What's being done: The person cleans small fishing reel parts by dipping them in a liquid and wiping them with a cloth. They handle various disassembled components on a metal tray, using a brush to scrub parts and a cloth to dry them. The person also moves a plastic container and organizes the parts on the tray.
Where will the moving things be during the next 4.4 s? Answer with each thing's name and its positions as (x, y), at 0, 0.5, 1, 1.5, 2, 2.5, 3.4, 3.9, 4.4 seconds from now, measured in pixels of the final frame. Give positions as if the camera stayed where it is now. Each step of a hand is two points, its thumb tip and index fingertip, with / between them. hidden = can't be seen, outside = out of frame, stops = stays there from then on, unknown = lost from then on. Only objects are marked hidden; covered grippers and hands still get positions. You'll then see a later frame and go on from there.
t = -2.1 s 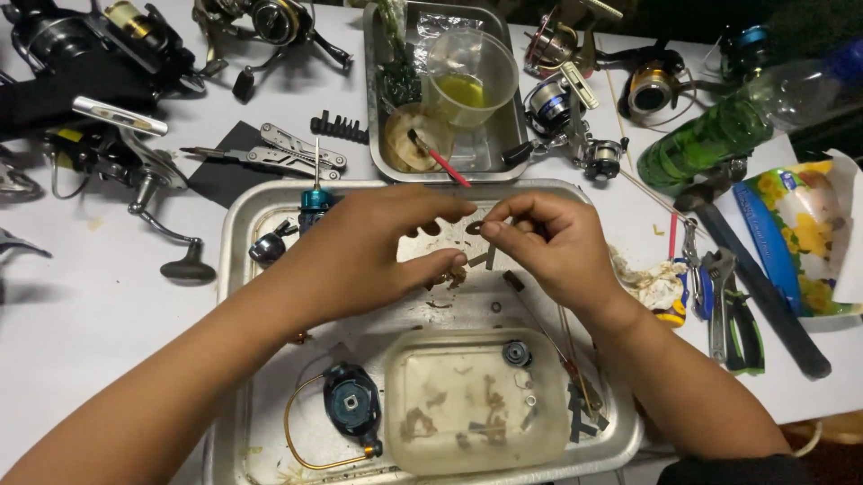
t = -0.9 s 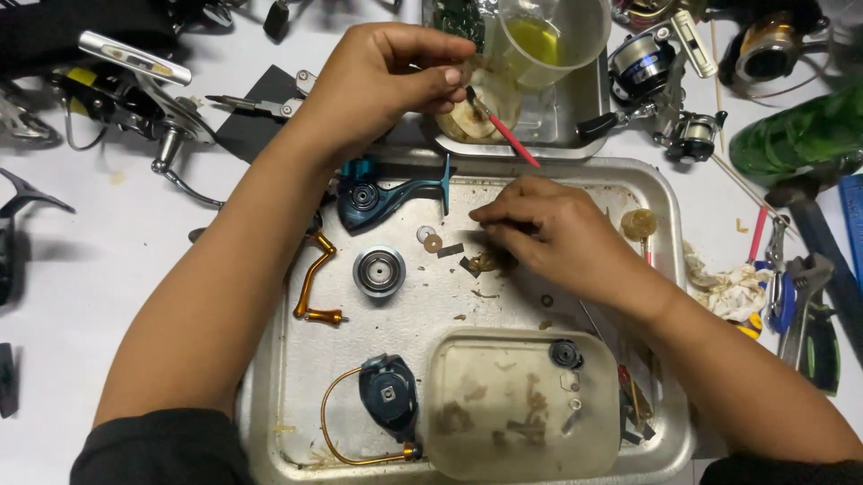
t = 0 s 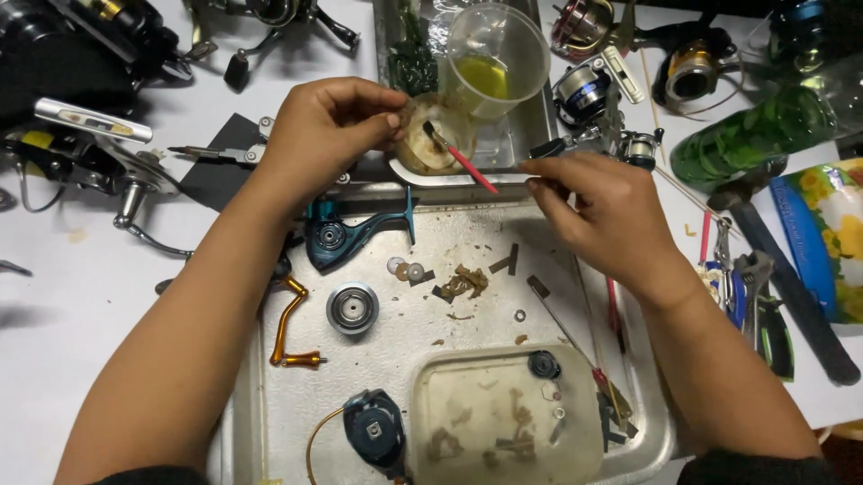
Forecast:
red-handled small brush: (461, 159) (459, 148) (491, 87) (566, 41) (517, 74) (547, 47) (533, 61) (532, 69) (541, 57)
small round washer: (402, 116) (391, 101) (385, 91) (483, 32) (476, 32) (478, 45) (482, 43) stops
left hand: (398, 122)/(404, 103) (385, 106)/(390, 90) (380, 96)/(384, 72) (485, 32)/(484, 17) (471, 26)/(483, 3) (470, 37)/(477, 18) (475, 34)/(485, 8) stops
right hand: (531, 188)/(517, 171) (483, 191)/(471, 159) (521, 87)/(516, 72) (575, 42)/(579, 24) (513, 79)/(515, 71) (559, 37)/(557, 39) (548, 54)/(546, 50) (545, 62)/(543, 56) (553, 57)/(553, 47)

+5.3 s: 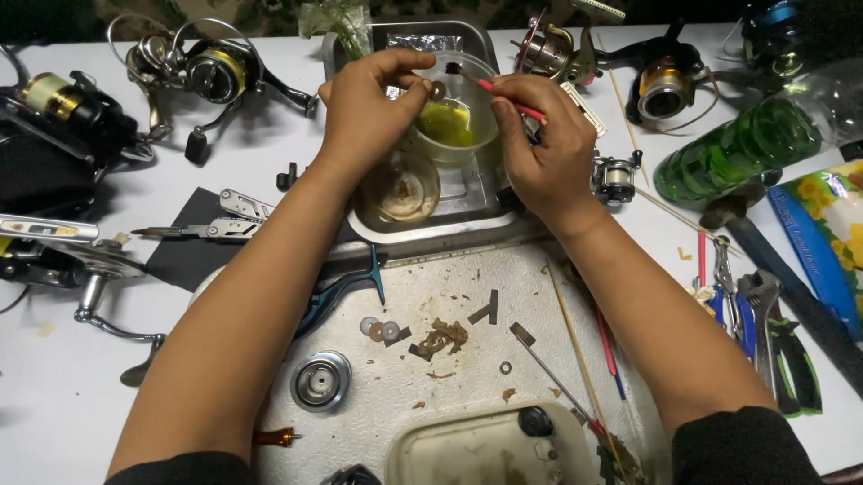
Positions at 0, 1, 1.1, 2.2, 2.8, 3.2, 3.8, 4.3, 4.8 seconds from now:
red-handled small brush: (496, 92) (510, 55) (506, 61) (472, 103) (477, 95) (469, 100) (484, 86) (488, 92) (475, 102)
small round washer: (437, 90) (434, 92) (431, 95) (430, 102) (427, 94) (427, 95) (416, 74) (422, 75) (428, 84)
left hand: (428, 81)/(436, 63) (423, 85)/(437, 63) (421, 86)/(434, 59) (420, 95)/(433, 54) (420, 91)/(433, 54) (421, 90)/(433, 54) (406, 70)/(430, 60) (414, 75)/(427, 61) (420, 83)/(429, 68)
right hand: (500, 101)/(495, 90) (509, 58)/(510, 47) (507, 62)/(509, 53) (458, 104)/(459, 96) (463, 98)/(464, 91) (460, 100)/(462, 95) (478, 91)/(479, 84) (477, 96)/(480, 93) (457, 105)/(460, 101)

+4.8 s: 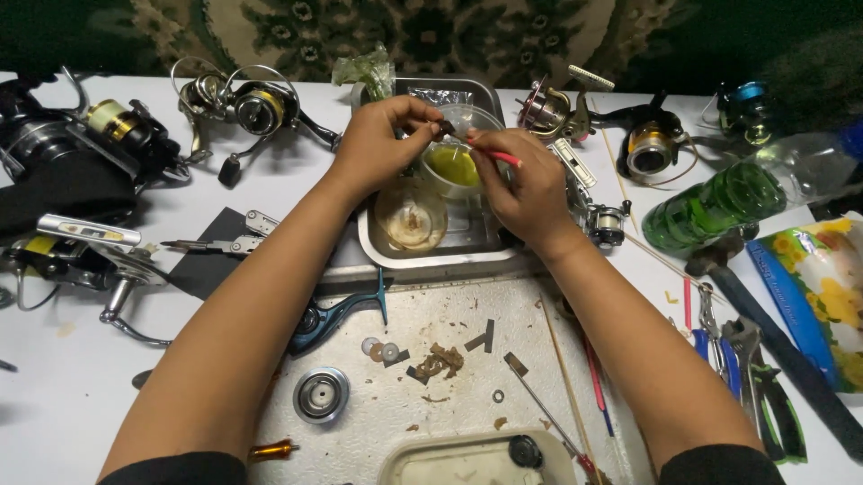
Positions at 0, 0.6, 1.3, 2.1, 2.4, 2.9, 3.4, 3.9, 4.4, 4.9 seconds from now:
red-handled small brush: (481, 148) (499, 137) (501, 131) (496, 145) (497, 138) (494, 138) (501, 135) (495, 141) stops
right hand: (466, 150)/(469, 147) (491, 138)/(493, 134) (493, 137)/(494, 130) (491, 145)/(491, 140) (490, 144)/(488, 137) (486, 142)/(487, 136) (493, 139)/(494, 133) (485, 144)/(486, 137) (482, 148)/(480, 143) (486, 142)/(487, 139)

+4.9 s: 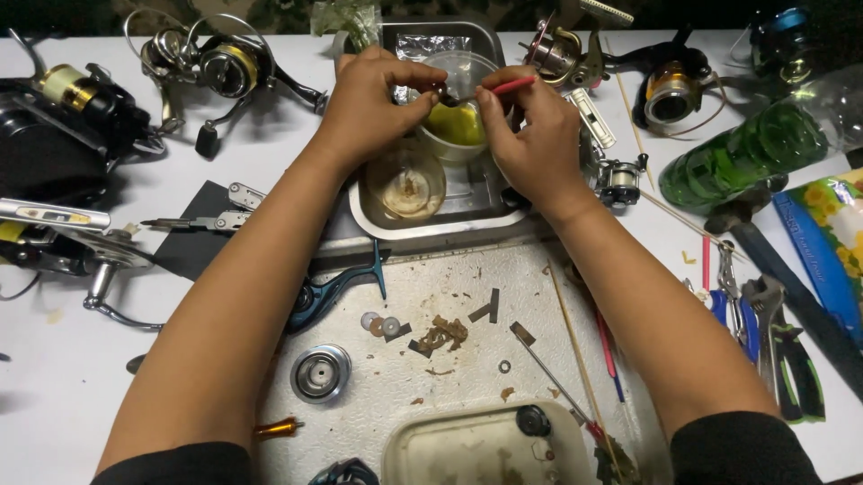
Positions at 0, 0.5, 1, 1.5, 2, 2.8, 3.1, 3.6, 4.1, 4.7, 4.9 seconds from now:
red-handled small brush: (489, 92) (481, 99) (497, 97) (503, 94) (482, 106) (509, 95) (509, 86) (506, 87) (493, 99) (499, 97) (504, 90)
left hand: (438, 98)/(449, 75) (436, 97)/(448, 74) (442, 99)/(449, 74) (437, 97)/(449, 77) (446, 101)/(451, 89) (443, 102)/(451, 75) (445, 106)/(455, 73) (447, 108)/(455, 61) (444, 107)/(453, 55) (444, 105)/(453, 60) (450, 104)/(452, 85)
right hand: (485, 92)/(486, 89) (479, 103)/(480, 99) (487, 100)/(489, 95) (495, 93)/(496, 89) (473, 111)/(480, 113) (500, 96)/(502, 89) (499, 91)/(498, 84) (494, 95)/(493, 84) (488, 97)/(486, 88) (491, 99)/(488, 92) (497, 89)/(496, 85)

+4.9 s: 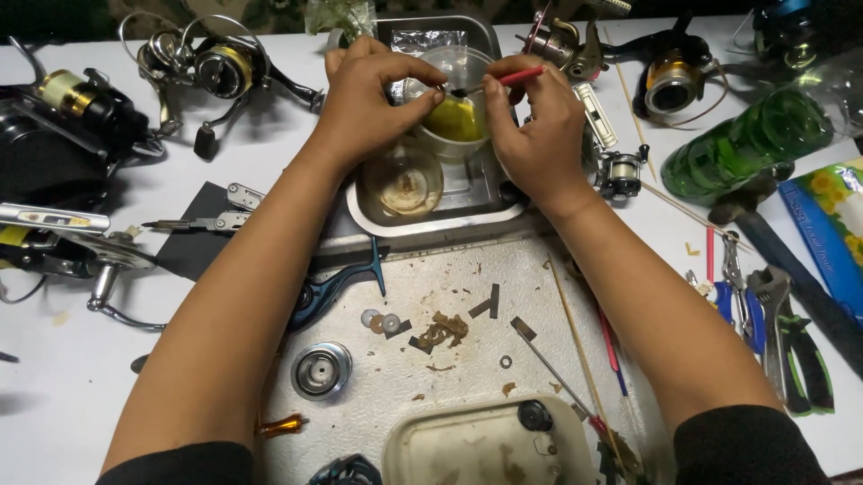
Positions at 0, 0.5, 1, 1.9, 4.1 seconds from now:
red-handled small brush: (498, 82) (490, 85) (488, 88) (477, 113) (483, 142)
right hand: (491, 81)/(490, 76) (480, 89)/(481, 82) (475, 93)/(476, 86) (470, 124)/(470, 112) (549, 207)/(542, 212)

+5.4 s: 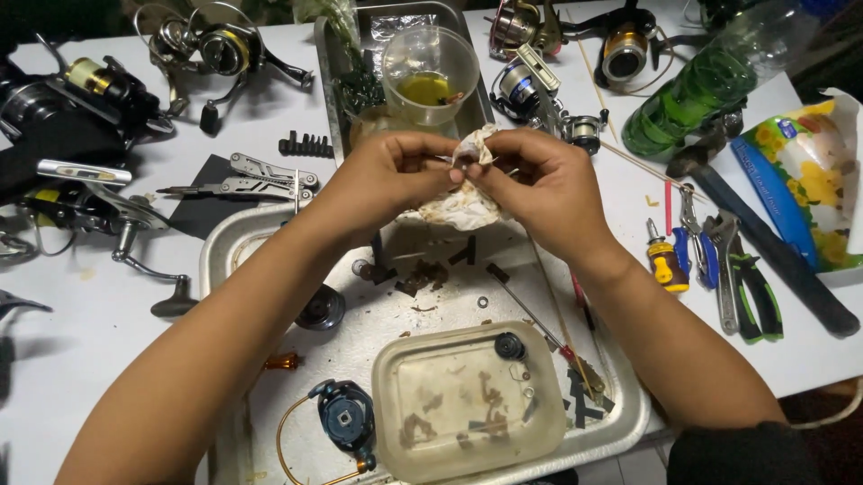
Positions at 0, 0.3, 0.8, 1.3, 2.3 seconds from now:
left hand: (458, 181)/(466, 149) (448, 171)/(454, 147) (452, 175)/(453, 134) (448, 179)/(457, 173) (450, 165)/(457, 160)

